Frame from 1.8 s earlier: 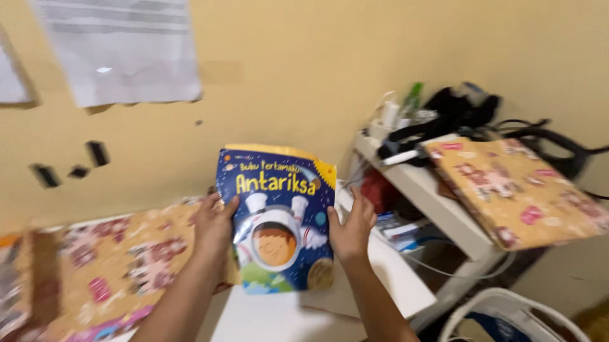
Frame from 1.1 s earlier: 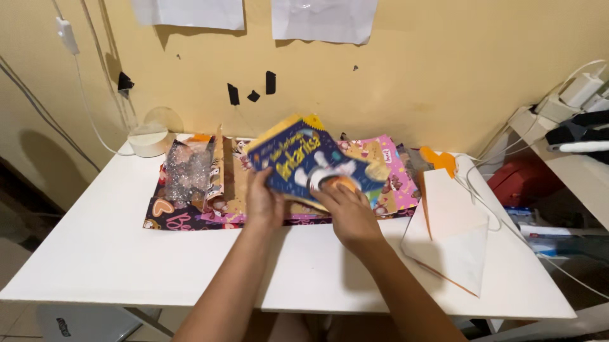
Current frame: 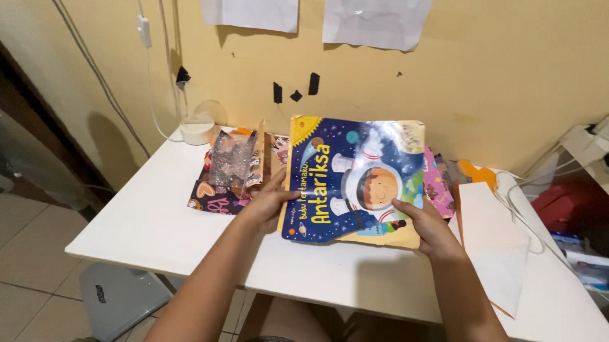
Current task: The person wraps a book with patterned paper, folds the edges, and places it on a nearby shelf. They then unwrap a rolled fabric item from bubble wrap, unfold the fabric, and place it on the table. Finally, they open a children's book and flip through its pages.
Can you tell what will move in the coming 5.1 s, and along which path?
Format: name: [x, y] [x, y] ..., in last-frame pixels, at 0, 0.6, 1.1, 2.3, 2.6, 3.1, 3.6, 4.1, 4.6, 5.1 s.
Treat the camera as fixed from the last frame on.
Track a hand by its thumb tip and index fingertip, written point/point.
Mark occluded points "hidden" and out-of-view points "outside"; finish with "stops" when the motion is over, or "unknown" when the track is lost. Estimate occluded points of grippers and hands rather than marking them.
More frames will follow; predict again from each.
children's space book with teal back: [354, 182] [351, 187] [354, 185] [348, 203] stops
left hand: [299, 193]/[301, 167] [296, 189]/[302, 169] [295, 199]/[307, 183] [304, 202]/[299, 192] [303, 201]/[292, 194] [303, 202]/[291, 189] [308, 209]/[314, 187] [333, 218]/[328, 189] [341, 222]/[330, 189] [341, 221]/[331, 189]
right hand: [394, 200]/[391, 188] [396, 207]/[391, 193] [398, 208]/[398, 198] [387, 231]/[391, 216] [385, 230]/[403, 210] [367, 225]/[359, 210] [347, 236]/[322, 217] [332, 245]/[339, 212] [346, 256]/[367, 217] [364, 256]/[371, 230]

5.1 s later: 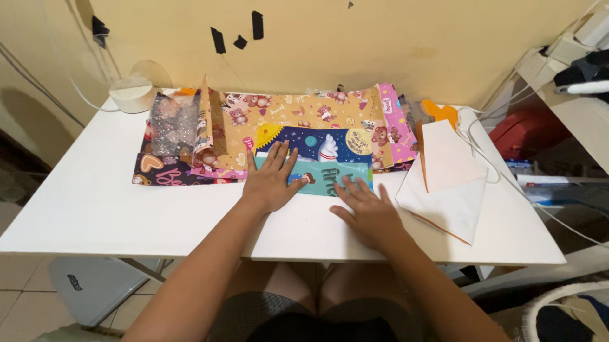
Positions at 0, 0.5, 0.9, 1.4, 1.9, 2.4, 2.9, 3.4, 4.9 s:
children's space book with teal back: [314, 161] [313, 164] [312, 159] [290, 150] [282, 149] [281, 154] [295, 150] [314, 142] [283, 136]
left hand: [307, 180]/[293, 149] [313, 190]/[297, 151] [310, 183]/[309, 158] [301, 185]/[305, 167] [259, 150]/[270, 142] [266, 165]/[261, 134] [281, 168]/[258, 132] [260, 148]/[273, 147] [208, 124]/[222, 127]
right hand: [334, 212]/[339, 185] [350, 192]/[373, 192] [349, 178]/[359, 172] [302, 179]/[312, 151] [297, 192]/[275, 163] [297, 192]/[277, 173] [306, 169]/[305, 161] [299, 165]/[326, 144] [320, 174]/[296, 165]

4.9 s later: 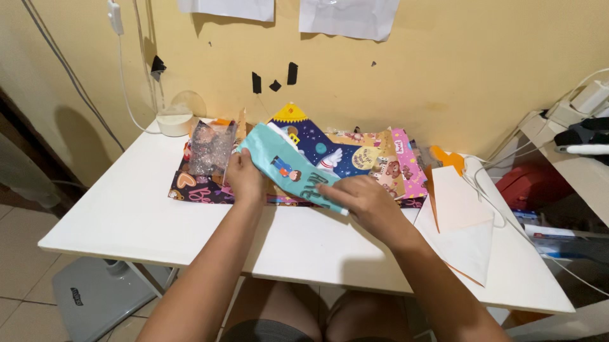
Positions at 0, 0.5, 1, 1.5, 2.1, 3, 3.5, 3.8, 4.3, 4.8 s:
children's space book with teal back: [309, 163] [316, 151] [338, 176] [337, 182] [330, 210] [321, 188] [321, 201] [323, 197] [314, 192] [334, 188]
left hand: [244, 147]/[254, 151] [286, 156]/[296, 157] [306, 161]/[311, 164] [298, 175]/[307, 175] [289, 184]/[302, 184] [281, 181]/[276, 187] [286, 179]/[290, 175] [303, 172]/[308, 168] [296, 156]/[299, 155] [289, 150]/[294, 154]
right hand: [341, 198]/[321, 189] [329, 214]/[314, 194] [358, 173]/[351, 172] [360, 186]/[352, 178] [361, 195]/[346, 189] [349, 192]/[339, 193] [363, 190]/[383, 144] [347, 168]/[357, 159] [345, 177]/[335, 166] [320, 196]/[314, 184]

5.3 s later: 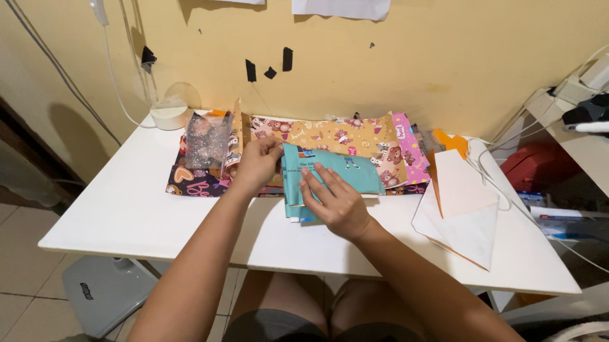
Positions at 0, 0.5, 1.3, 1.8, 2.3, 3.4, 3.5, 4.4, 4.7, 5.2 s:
children's space book with teal back: [328, 181] [324, 179] [317, 181] [325, 182] [324, 179] [327, 174] [327, 174] [335, 185] [340, 181] [333, 198]
left hand: [283, 146]/[289, 151] [278, 153]/[295, 161] [323, 151]/[316, 136] [291, 155]/[303, 147] [304, 150]/[312, 152] [315, 151]/[315, 151] [315, 152]/[316, 151] [323, 164]/[313, 152] [329, 153]/[324, 149] [332, 149]/[325, 146]
right hand: [313, 194]/[306, 182] [309, 198]/[303, 186] [333, 166]/[338, 149] [356, 171]/[353, 154] [348, 173]/[346, 165] [359, 168]/[362, 142] [363, 167]/[356, 155] [356, 161]/[355, 162] [348, 156]/[347, 154] [335, 165]/[336, 158]

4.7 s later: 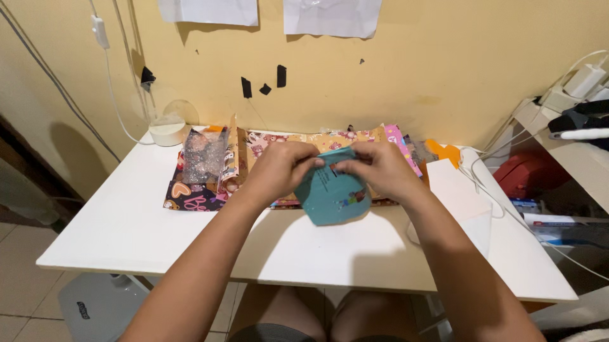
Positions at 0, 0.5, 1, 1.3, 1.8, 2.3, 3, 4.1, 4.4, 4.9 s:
children's space book with teal back: [333, 190] [327, 207] [319, 199] [308, 195] [307, 199] [310, 203] [298, 196] [294, 152] [338, 160] [338, 176]
left hand: [322, 163]/[317, 160] [325, 159]/[318, 157] [299, 151]/[291, 154] [277, 149]/[271, 158] [283, 156]/[279, 162] [287, 159]/[278, 165] [263, 155]/[257, 162] [242, 155]/[255, 162] [290, 170]/[299, 174] [308, 177]/[306, 185]
right hand: [341, 165]/[340, 164] [329, 174]/[329, 167] [331, 177]/[335, 182] [334, 176]/[334, 178] [310, 182]/[322, 160] [320, 186]/[325, 185] [331, 181]/[334, 182] [374, 151]/[362, 147] [340, 175]/[340, 167] [353, 180]/[347, 175]

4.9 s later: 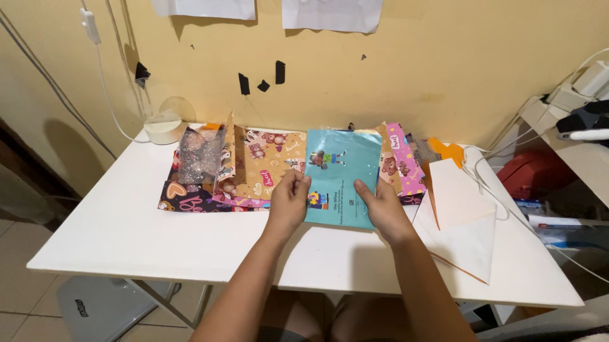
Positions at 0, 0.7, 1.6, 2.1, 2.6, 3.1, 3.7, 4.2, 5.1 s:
children's space book with teal back: [341, 179] [340, 200] [342, 197] [358, 192] [354, 196] [346, 213] [362, 213] [399, 211] [300, 195]
square orange paper with pale back: [458, 195] [458, 195] [458, 195] [455, 184] [447, 161] [359, 192] [369, 192] [412, 179] [302, 159]
folded white paper with orange edge: [459, 241] [459, 241] [459, 241] [459, 241] [459, 241] [459, 241] [459, 241] [467, 222] [378, 152]
left hand: [309, 179]/[307, 187] [318, 174]/[320, 183] [337, 171]/[335, 171] [340, 159]/[342, 163] [328, 166]/[333, 174] [317, 167]/[321, 164] [349, 173]/[347, 160] [389, 182]/[386, 169] [296, 164]/[293, 156]
right hand: [356, 183]/[350, 177] [378, 173]/[374, 176] [395, 176]/[392, 172] [430, 189]/[445, 185] [460, 175]/[459, 160] [389, 198]/[390, 185] [386, 193]/[379, 188] [463, 203]/[486, 214] [387, 157]/[414, 133]

